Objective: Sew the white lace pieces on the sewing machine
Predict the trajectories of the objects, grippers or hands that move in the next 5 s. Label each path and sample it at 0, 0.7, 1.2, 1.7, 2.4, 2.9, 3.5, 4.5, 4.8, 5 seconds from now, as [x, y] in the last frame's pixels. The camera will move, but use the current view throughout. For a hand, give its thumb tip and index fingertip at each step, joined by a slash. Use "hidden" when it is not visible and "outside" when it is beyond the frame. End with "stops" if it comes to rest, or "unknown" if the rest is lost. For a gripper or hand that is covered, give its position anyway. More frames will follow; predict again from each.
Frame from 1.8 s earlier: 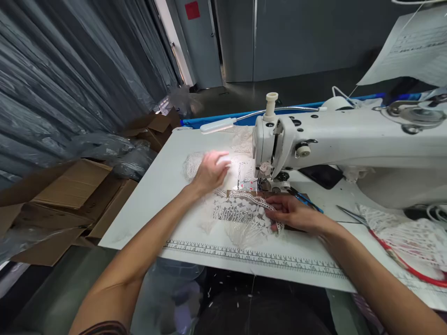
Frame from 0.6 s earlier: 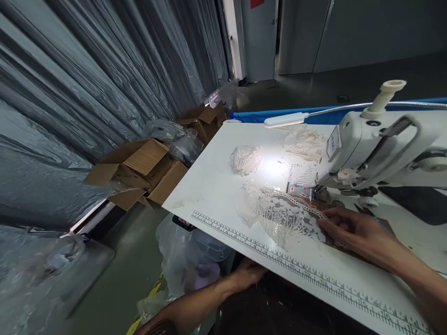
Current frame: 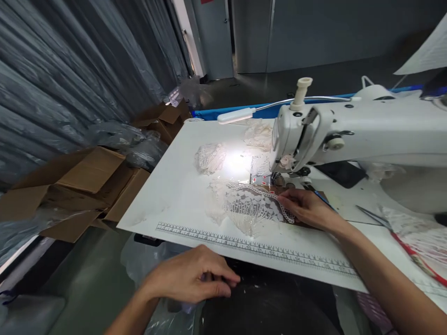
white lace piece: [251, 207] [259, 198] [246, 193] [241, 188] [252, 195] [254, 194] [251, 193] stops
left hand: [231, 282]/[241, 273] [267, 211]/[269, 191] [280, 234]/[277, 228] [277, 216]/[273, 211] [266, 197]/[267, 197] [268, 198]/[268, 201] [268, 199]/[269, 199] [267, 199]/[267, 189] stops
right hand: [278, 201]/[278, 206] [279, 200]/[279, 196] [280, 197]/[280, 197] [279, 199]/[279, 197] [285, 192]/[277, 190] [280, 198]/[269, 188] [289, 194]/[278, 188] [283, 207]/[268, 198] stops

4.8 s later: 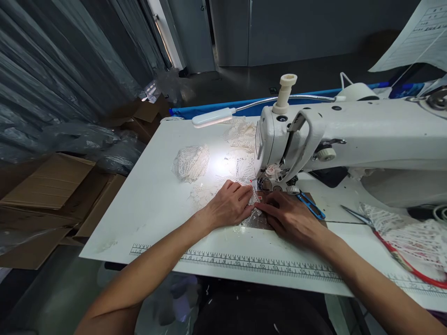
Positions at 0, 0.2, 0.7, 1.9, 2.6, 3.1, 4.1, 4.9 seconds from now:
white lace piece: [236, 200] [237, 201] [235, 196] [233, 196] [233, 196] [234, 192] stops
left hand: [255, 208]/[254, 197] [257, 207]/[256, 195] [254, 197]/[259, 193] [255, 198]/[260, 193] [256, 196]/[259, 190] [257, 189]/[254, 188] [257, 193]/[257, 195] [256, 203]/[257, 200]
right hand: [271, 214]/[255, 206] [270, 213]/[256, 207] [270, 211]/[257, 206] [269, 212]/[254, 202] [269, 209]/[255, 200] [268, 204]/[258, 194] [277, 199]/[269, 188] [291, 192]/[283, 193]

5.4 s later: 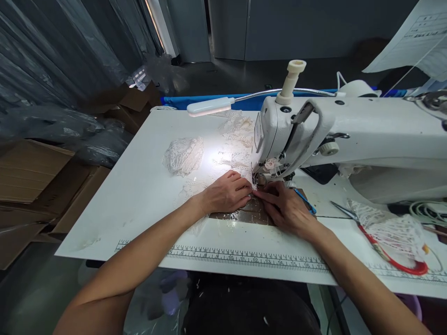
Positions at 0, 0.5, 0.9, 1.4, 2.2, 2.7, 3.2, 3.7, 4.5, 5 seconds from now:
blue thread snips: [305, 200] [296, 191] [300, 201] [265, 183] [260, 191] [309, 187] stops
left hand: [250, 197]/[248, 197] [245, 196]/[246, 202] [252, 192]/[255, 190] [254, 187]/[250, 177] [252, 195]/[253, 180] [251, 184]/[248, 183] [258, 202]/[257, 201] [252, 186]/[252, 187] [249, 188]/[246, 193] [249, 195]/[250, 195]
right hand: [264, 204]/[252, 194] [295, 196]/[290, 192] [294, 204]/[296, 209] [263, 189]/[267, 191] [262, 199]/[265, 195] [276, 192]/[272, 190] [275, 194]/[267, 191] [274, 197]/[266, 192] [266, 194]/[255, 185] [272, 194]/[260, 183]

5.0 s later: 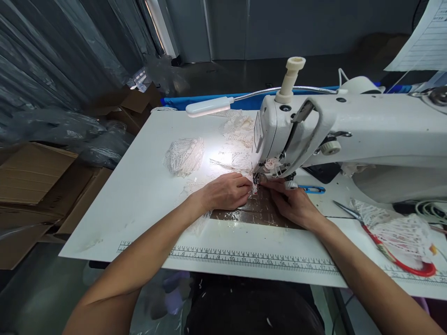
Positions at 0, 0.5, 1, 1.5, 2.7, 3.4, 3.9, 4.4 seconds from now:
white lace piece: [225, 188] [223, 190] [223, 188] [222, 186] [215, 186] [203, 188] [217, 203] [266, 272]
left hand: [250, 195]/[251, 196] [249, 196]/[249, 196] [247, 195]/[250, 194] [252, 194]/[253, 187] [239, 165]/[244, 164] [189, 184]/[185, 187] [222, 215]/[220, 217] [261, 236]/[240, 213]

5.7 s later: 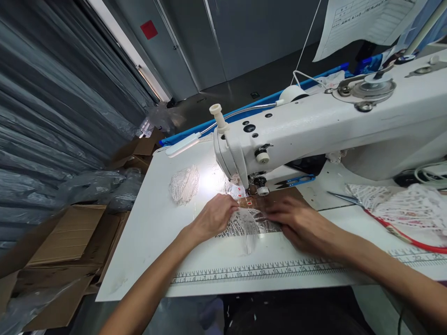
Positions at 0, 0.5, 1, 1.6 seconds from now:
white lace piece: [243, 224] [228, 222] [232, 218] [232, 218]
left hand: [237, 209]/[240, 210] [225, 203]/[229, 206] [260, 225]/[272, 226] [416, 215]/[400, 220]

